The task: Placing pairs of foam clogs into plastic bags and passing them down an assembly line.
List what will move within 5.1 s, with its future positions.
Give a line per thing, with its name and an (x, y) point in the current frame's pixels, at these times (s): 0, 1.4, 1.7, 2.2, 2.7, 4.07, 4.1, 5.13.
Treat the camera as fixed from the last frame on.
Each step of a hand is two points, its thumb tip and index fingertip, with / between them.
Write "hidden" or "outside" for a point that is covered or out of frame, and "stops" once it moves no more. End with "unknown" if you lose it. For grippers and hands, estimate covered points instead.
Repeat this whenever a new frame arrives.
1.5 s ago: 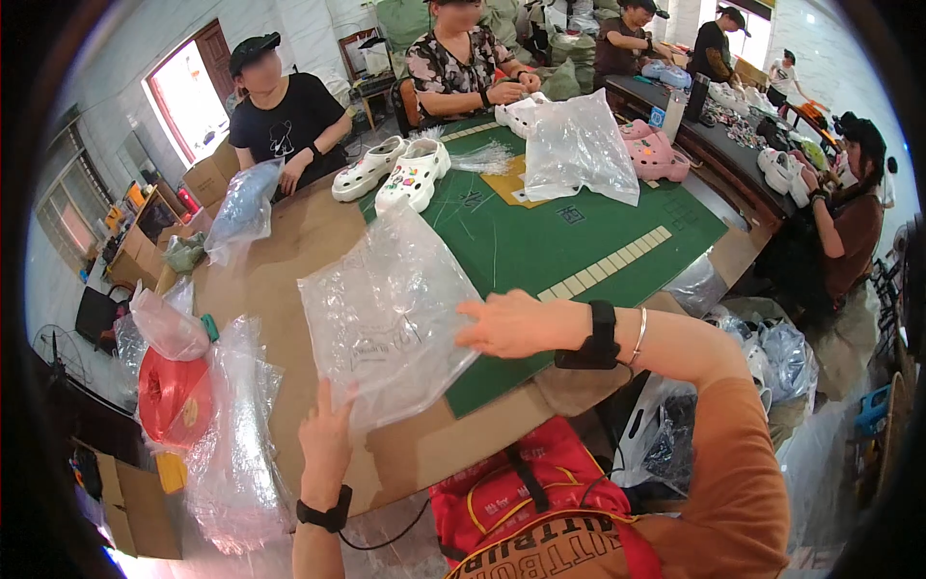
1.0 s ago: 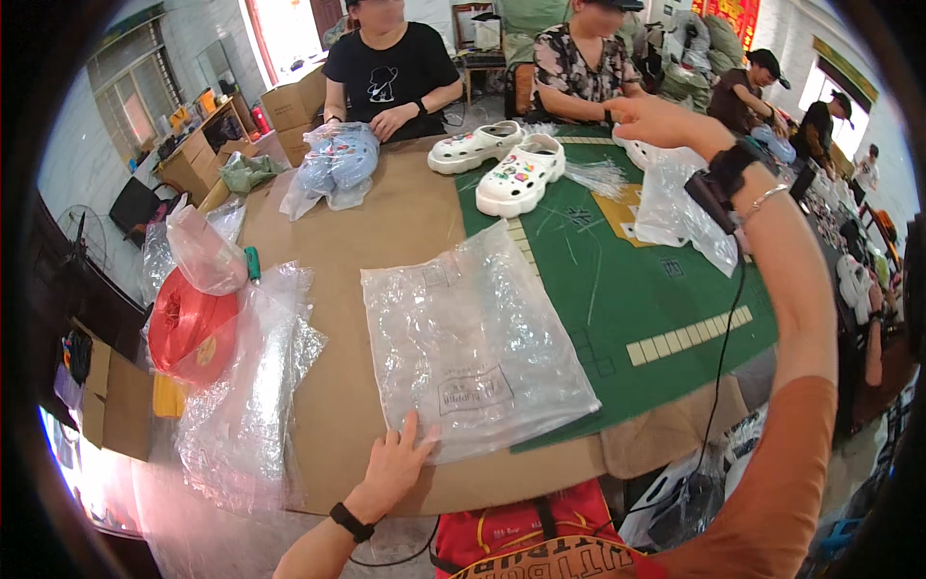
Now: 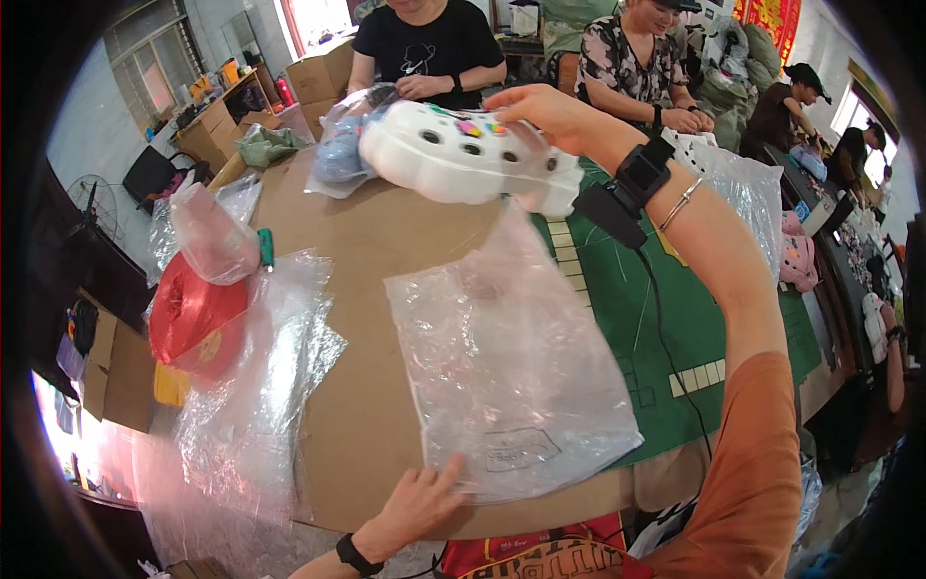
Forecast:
white foam clog with charms: (470, 156) (505, 243) (489, 252) (477, 291) (463, 293) (363, 271) (377, 270) (539, 382)
white foam clog with charms: hidden (354, 314) (348, 310) (405, 294) (389, 286) (295, 220) (301, 220) (479, 331)
white bag with cut-out handle: (745, 203) (745, 203) (745, 203) (745, 203) (752, 385) (750, 286) (747, 277) (661, 325)
left hand: (448, 501)/(466, 486) (404, 316)/(378, 317) (368, 313)/(360, 306) (436, 314)/(409, 282) (436, 295)/(416, 278) (302, 305)/(306, 284) (315, 305)/(321, 284) (486, 388)/(485, 331)
right hand: (489, 120)/(482, 117) (512, 289)/(502, 244) (491, 283)/(501, 266) (677, 366)/(679, 308) (720, 366)/(735, 323) (770, 292)/(769, 289) (766, 292)/(766, 289) (690, 403)/(678, 387)

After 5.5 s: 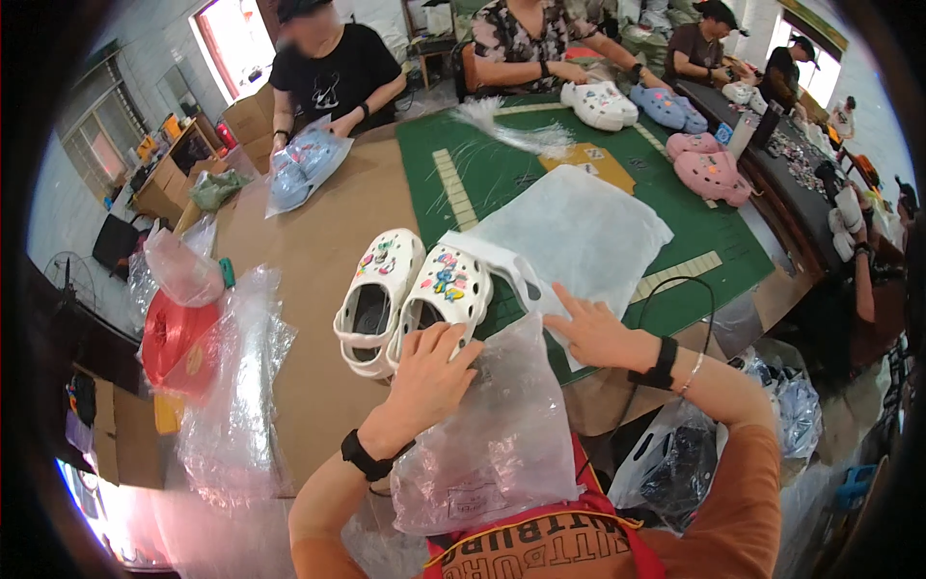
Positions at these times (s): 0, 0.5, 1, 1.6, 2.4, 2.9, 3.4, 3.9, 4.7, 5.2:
clear printed plastic bag: (489, 434) (492, 433) (498, 424) (546, 338) (545, 349) (561, 360) (558, 374) (561, 369) (546, 374) (440, 320)
white foam clog with charms: (441, 301) (440, 319) (439, 319) (308, 298) (472, 376) (477, 375) (477, 375) (477, 375) (435, 347) (492, 473)
white foam clog with charms: (376, 300) (378, 293) (378, 288) (247, 274) (411, 331) (414, 345) (414, 345) (414, 345) (367, 313) (477, 379)
white bag with cut-out handle: (567, 243) (600, 265) (585, 272) (637, 220) (619, 247) (650, 253) (635, 279) (627, 288) (642, 288) (596, 285)
left hand: (473, 373)/(480, 348) (415, 316)/(383, 313) (413, 322)/(386, 311) (266, 331)/(267, 314) (441, 365)/(413, 362) (510, 468)/(512, 433) (503, 441)/(497, 401) (531, 426)/(530, 392) (384, 361)/(376, 336) (424, 479)/(433, 453)
right hand: (575, 338)/(547, 318) (549, 346)/(558, 351) (526, 371)/(536, 363) (593, 250)/(597, 263) (571, 353)/(575, 322) (585, 347)/(590, 319) (596, 381)/(591, 349) (608, 390)/(598, 378) (624, 366)/(610, 349) (536, 363)/(529, 323)

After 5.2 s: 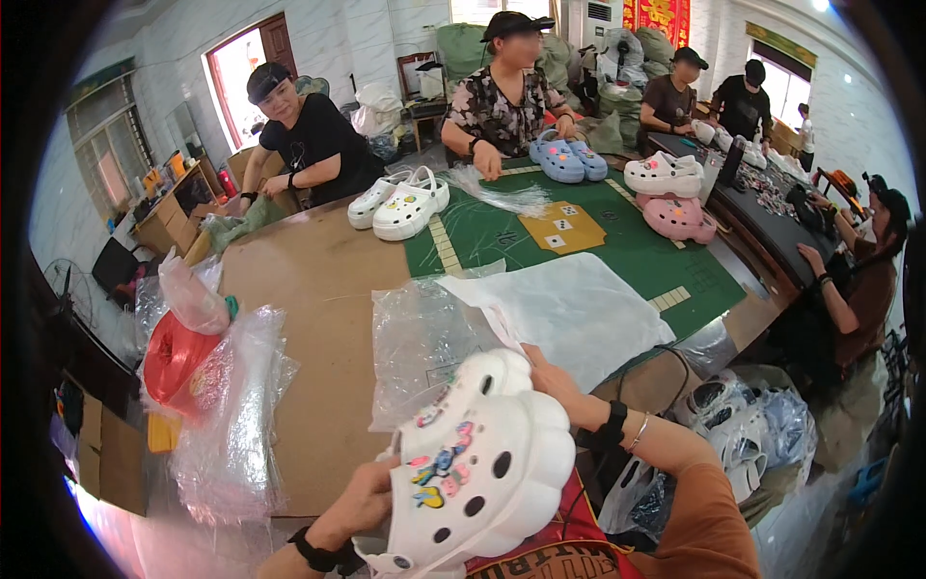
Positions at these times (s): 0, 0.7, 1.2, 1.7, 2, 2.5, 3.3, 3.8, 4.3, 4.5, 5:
clear printed plastic bag: (431, 345) (415, 367) (451, 331) (452, 334) (445, 334) (446, 362) (420, 361) (385, 261) (433, 391) (424, 390) (443, 373)
white foam clog with charms: (477, 485) (444, 439) (473, 437) (469, 435) (467, 436) (480, 444) (464, 309) (436, 251) (451, 352) (458, 348) (458, 348)
white foam clog with charms: (463, 398) (384, 402) (404, 406) (404, 407) (403, 408) (409, 412) (382, 333) (351, 260) (391, 362) stops
white bag with cut-out handle: (564, 316) (524, 333) (571, 339) (590, 353) (583, 354) (589, 367) (576, 342) (542, 232) (539, 329) (539, 329) (552, 327)
left hand: (415, 487)/(423, 464) (409, 435)/(391, 429) (362, 398)/(354, 378) (369, 392)/(377, 382) (370, 408)/(377, 396) (372, 426)/(365, 412) (302, 301)/(305, 297) (258, 285)/(257, 284) (419, 479)/(423, 465) (444, 451)/(451, 430) (434, 444)/(426, 425)
right hand: (516, 391)/(509, 355) (506, 427)/(483, 396) (556, 420)/(546, 410) (512, 443)/(522, 433) (514, 434)/(519, 427) (520, 451)/(514, 433) (553, 263)/(537, 282) (516, 225)/(535, 223) (534, 425)/(539, 407) (534, 427)/(540, 415) (547, 421)/(554, 411)

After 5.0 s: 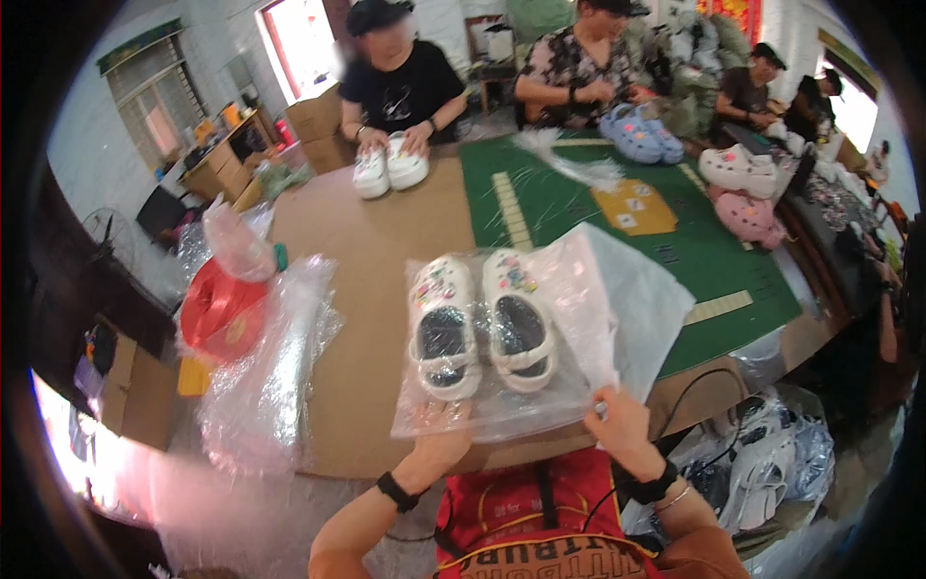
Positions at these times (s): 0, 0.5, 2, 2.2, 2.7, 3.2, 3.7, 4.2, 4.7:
clear printed plastic bag: (489, 347) (517, 377) (507, 376) (520, 365) (573, 366) (872, 404) (809, 451) (808, 429) (790, 428)
white foam clog with charms: (517, 318) (517, 318) (518, 317) (514, 320) (543, 320) (830, 364) (813, 462) hidden hidden
white foam clog with charms: (444, 327) (444, 327) (453, 322) (447, 310) (479, 270) (805, 273) (807, 416) hidden hidden
white bag with cut-out handle: (608, 311) (615, 304) (375, 320) (387, 310) (445, 284) (483, 171) (538, 231) (515, 313) (537, 326)
left hand: (470, 420)/(464, 399) (507, 468)/(512, 426) (320, 364)/(334, 353) (380, 371)/(387, 358) (411, 352)/(402, 331) (483, 332)/(499, 310) (502, 345)/(521, 307) (502, 382)/(498, 358) (532, 402)/(541, 401)
right hand: (589, 410)/(598, 400) (607, 405)/(600, 392) (556, 329)/(555, 330) (526, 330)/(514, 346) (560, 335)/(526, 340) (806, 396)/(796, 352) (797, 469)/(778, 477) (805, 440)/(816, 454) (569, 421)/(553, 396)

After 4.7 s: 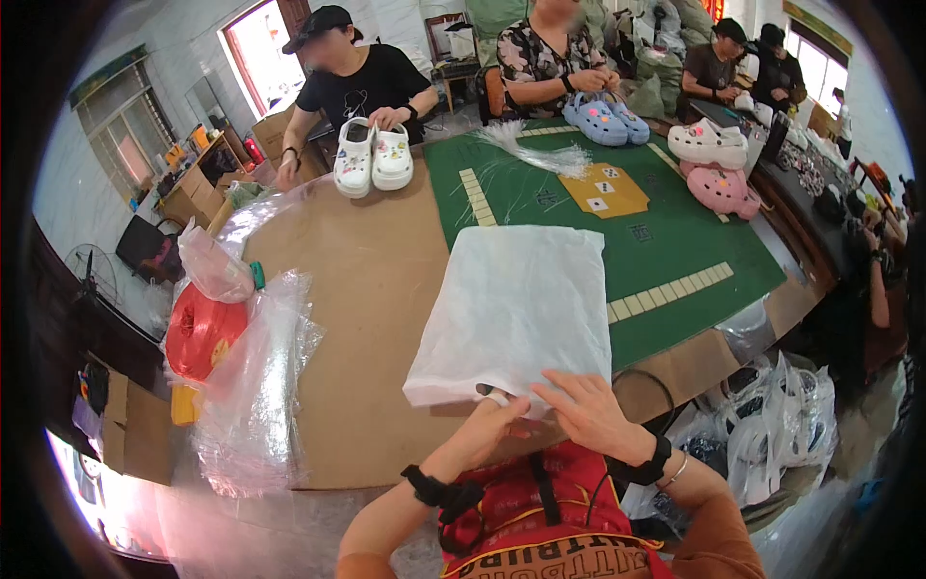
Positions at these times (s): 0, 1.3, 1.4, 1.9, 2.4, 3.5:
white bag with cut-out handle: (518, 318) (374, 263) (430, 274) (498, 285) (536, 346) (532, 330)
clear plastic bag: hidden (367, 249) (422, 263) (498, 285) (529, 342) (526, 325)
left hand: (519, 395)/(529, 393) (427, 330)/(427, 331) (464, 318)/(464, 293) (460, 396)/(479, 382) (493, 444)/(495, 407) (576, 424)/(591, 380)
right hand: (558, 411)/(539, 388) (499, 390)/(488, 349) (527, 342)/(525, 305) (593, 320)/(604, 301) (637, 361)/(633, 346) (608, 381)/(609, 367)

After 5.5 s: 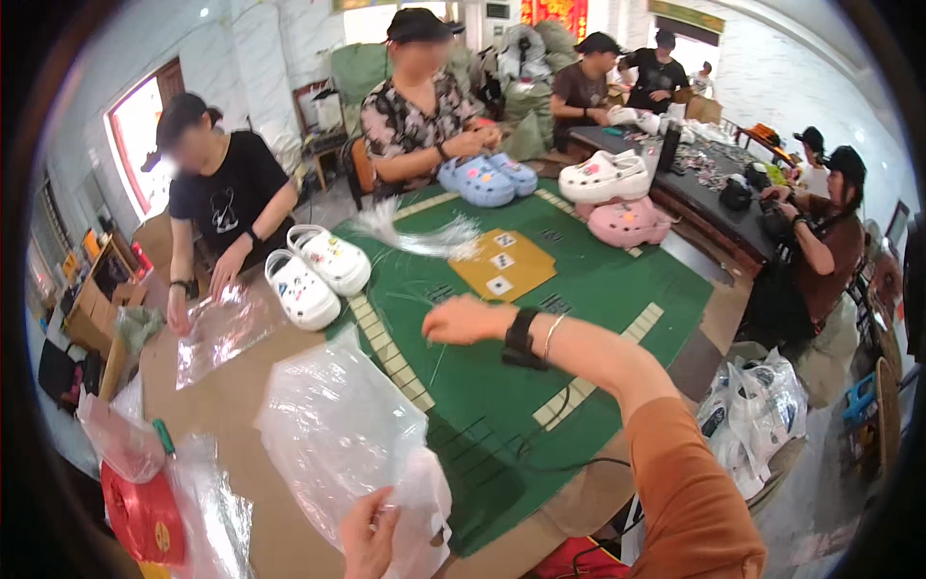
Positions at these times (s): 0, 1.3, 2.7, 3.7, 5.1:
white bag with cut-out handle: (362, 456) (438, 496) (497, 416) (446, 419) (446, 419)
clear plastic bag: (344, 434) (408, 457) (480, 400) (428, 388) (436, 408)
pair of blue foam clogs: (488, 178) (488, 178) (488, 178) (488, 178) (395, 303)
left hand: (393, 512)/(380, 490) (399, 566)/(415, 545) (556, 520)/(552, 475) (420, 480)/(450, 462) (452, 516)/(460, 494)
right hand: (434, 337)/(429, 333) (545, 490)/(512, 490) (605, 246)/(595, 231) (544, 428)/(508, 432) (413, 267)/(402, 269)

